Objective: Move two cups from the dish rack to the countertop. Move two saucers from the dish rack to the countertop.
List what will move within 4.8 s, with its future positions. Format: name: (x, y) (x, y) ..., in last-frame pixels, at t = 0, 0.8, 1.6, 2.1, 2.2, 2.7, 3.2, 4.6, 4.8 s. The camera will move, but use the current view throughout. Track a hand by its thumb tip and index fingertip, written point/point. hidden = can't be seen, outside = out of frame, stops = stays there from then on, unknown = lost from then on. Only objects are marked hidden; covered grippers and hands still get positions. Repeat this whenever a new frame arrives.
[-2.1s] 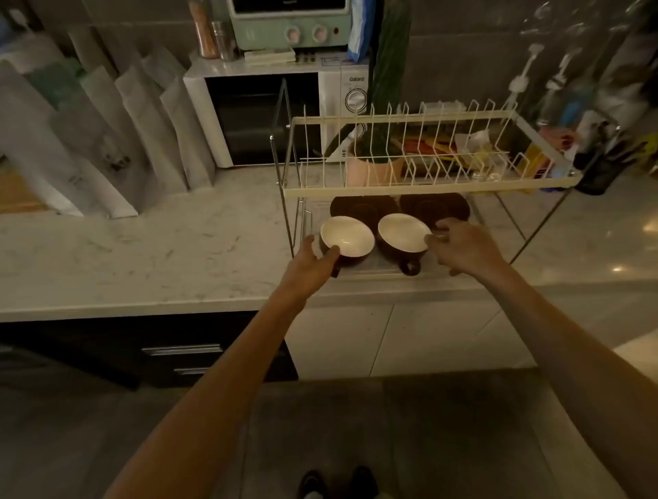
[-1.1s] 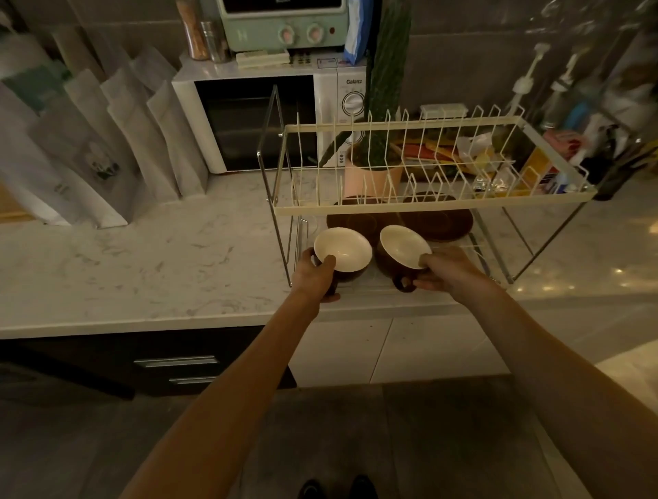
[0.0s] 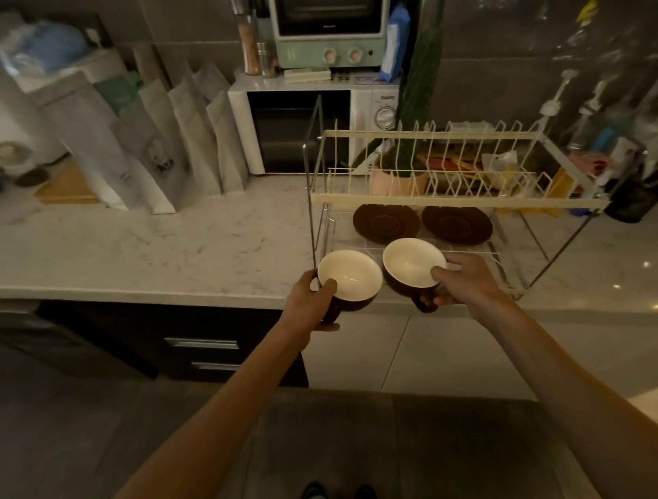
brown cup with white interior: (350, 279) (213, 298) (131, 244) (132, 236) stops
brown cup with white interior: (413, 266) (291, 285) (195, 233) (191, 227) (191, 227) (190, 226) stops
left hand: (333, 282)/(321, 268) (197, 308)/(189, 300) (117, 253)/(112, 252) (120, 242)/(115, 243) (120, 242)/(115, 242) (123, 241)/(118, 242) (122, 239)/(110, 241) (361, 284)/(361, 263) (376, 249)/(368, 232)
right hand: (433, 275)/(434, 255) (309, 286)/(310, 265) (204, 233)/(211, 223) (199, 227)/(203, 222) (198, 226)/(203, 221) (197, 225)/(203, 219) (190, 218)/(204, 214) (381, 285)/(382, 263) (396, 255)/(400, 244)

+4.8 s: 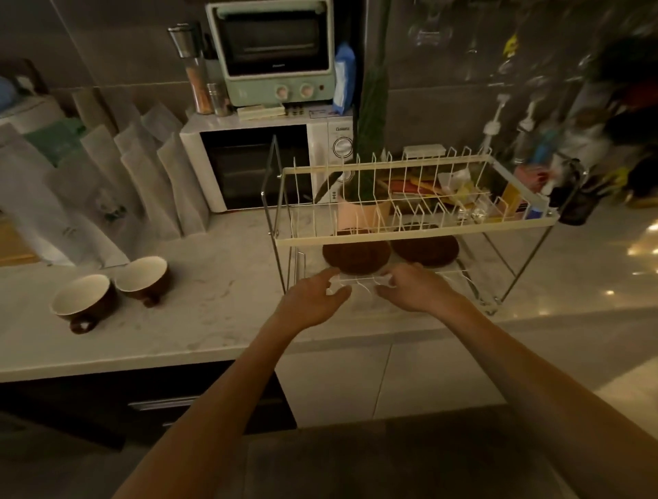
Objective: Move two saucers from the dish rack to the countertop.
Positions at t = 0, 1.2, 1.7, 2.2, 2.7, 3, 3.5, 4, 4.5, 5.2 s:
dark brown saucer: (357, 253) hidden hidden (365, 269) (367, 308) (341, 339) (247, 360) (219, 304) (230, 275) (232, 267)

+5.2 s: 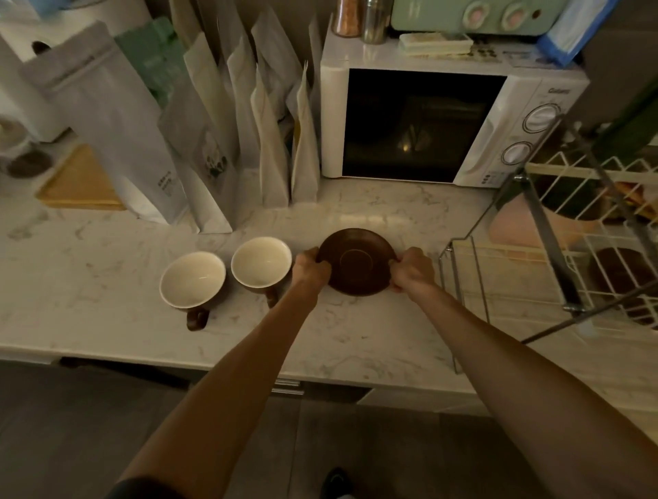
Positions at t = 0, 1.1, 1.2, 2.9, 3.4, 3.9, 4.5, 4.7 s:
dark brown saucer: (627, 283) (627, 283) (627, 283) hidden hidden (606, 297) (589, 347) (580, 369)
left hand: (323, 268)/(329, 259) (364, 392)/(369, 342) (387, 420)/(390, 366) unknown
right hand: (391, 259)/(393, 265) (408, 364)/(389, 331) (433, 394)/(410, 354) unknown

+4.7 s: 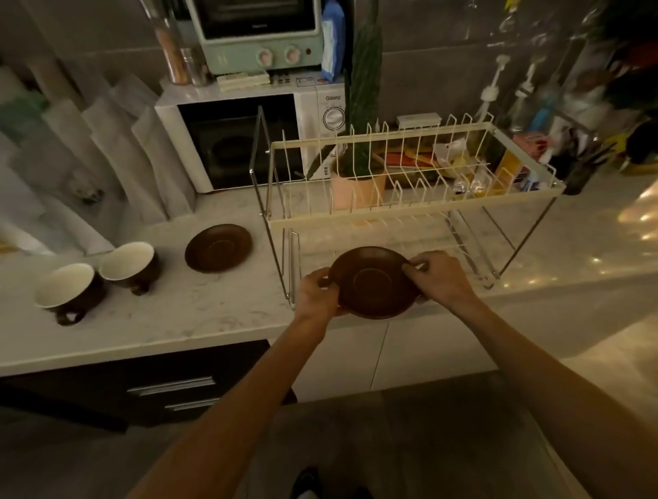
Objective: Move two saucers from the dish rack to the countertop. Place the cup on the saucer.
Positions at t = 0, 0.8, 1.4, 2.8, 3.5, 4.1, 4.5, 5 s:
brown cup with white interior: (130, 265) (130, 265) (130, 265) (130, 265) (130, 265) (132, 260) (160, 237) (207, 230)
dark brown saucer: (373, 282) (272, 339) (214, 320) (229, 311) stops
left hand: (337, 281)/(343, 270) (227, 345)/(230, 325) (168, 327)/(172, 310) (118, 288)/(125, 282) (111, 275)/(109, 278) (119, 272)/(116, 268) (146, 246)/(141, 243) (192, 237)/(194, 234)
right hand: (405, 264)/(402, 269) (305, 320)/(308, 325) (243, 302)/(245, 316) (191, 248)/(207, 241) (139, 247)/(153, 242) (154, 253)/(157, 254) (182, 232)/(184, 234) (229, 226)/(233, 231)

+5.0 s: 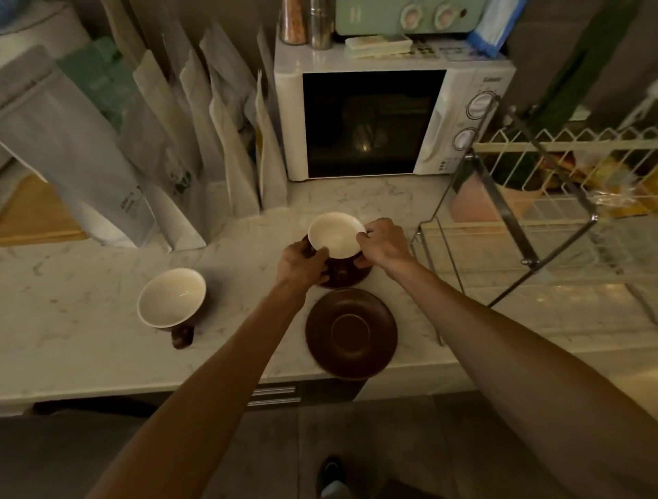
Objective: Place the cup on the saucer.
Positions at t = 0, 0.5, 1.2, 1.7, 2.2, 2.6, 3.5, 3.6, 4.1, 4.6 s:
brown cup with white interior: (173, 301) (173, 301) (173, 301) (173, 301) (173, 301) (173, 301) (182, 298) (190, 296) (249, 301) (341, 328)
left hand: (326, 249)/(318, 242) (330, 253)/(322, 248) (325, 254)/(313, 249) (300, 250)/(289, 239) (156, 291)/(145, 275) (115, 314)/(96, 309) (152, 303)/(153, 293) (160, 302)/(161, 292) (218, 305)/(214, 293) (312, 336)/(302, 320)
right hand: (362, 236)/(362, 241) (360, 241)/(361, 246) (360, 243)/(355, 244) (352, 225)/(364, 219) (220, 270)/(219, 251) (187, 282)/(197, 265) (212, 280)/(205, 274) (219, 279)/(212, 272) (281, 286)/(270, 279) (370, 315)/(359, 303)

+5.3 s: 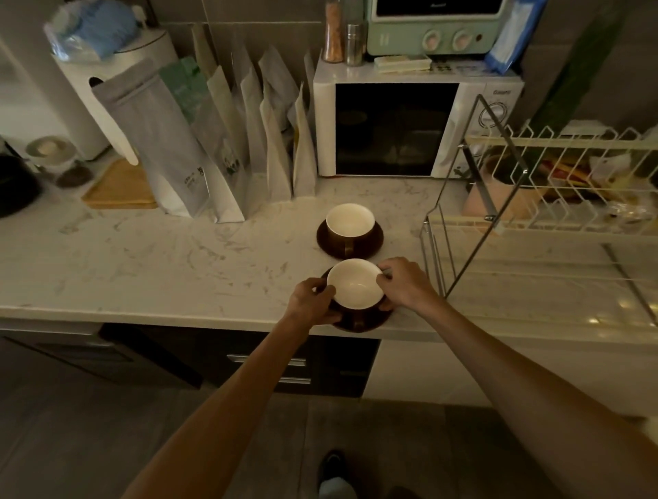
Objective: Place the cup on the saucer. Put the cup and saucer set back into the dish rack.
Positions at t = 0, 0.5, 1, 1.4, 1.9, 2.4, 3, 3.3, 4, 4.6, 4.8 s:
brown cup with white interior: (356, 287) (355, 284) (356, 284) (356, 285) (364, 311) (442, 362) (570, 349) (598, 314) (633, 259) (634, 244) (632, 245)
dark brown saucer: (357, 303) (357, 303) (356, 302) (355, 304) (360, 328) (424, 372) (535, 362) (562, 332) (597, 283) (600, 271) (598, 272)
left hand: (336, 293)/(328, 281) (336, 285)/(328, 275) (331, 277)/(325, 278) (331, 283)/(328, 279) (337, 308)/(331, 301) (410, 356)/(404, 345) (537, 336)/(526, 326) (567, 300)/(550, 292) (612, 249)/(588, 251) (607, 246)/(599, 249) (601, 246)/(586, 250)
right hand: (380, 277)/(372, 272) (379, 273)/(378, 267) (379, 269)/(381, 268) (381, 273)/(377, 269) (391, 297)/(386, 292) (472, 346)/(461, 331) (610, 341)/(590, 327) (641, 307)/(620, 299) outside/(644, 249) (657, 244)/(657, 250) (656, 244)/(657, 249)

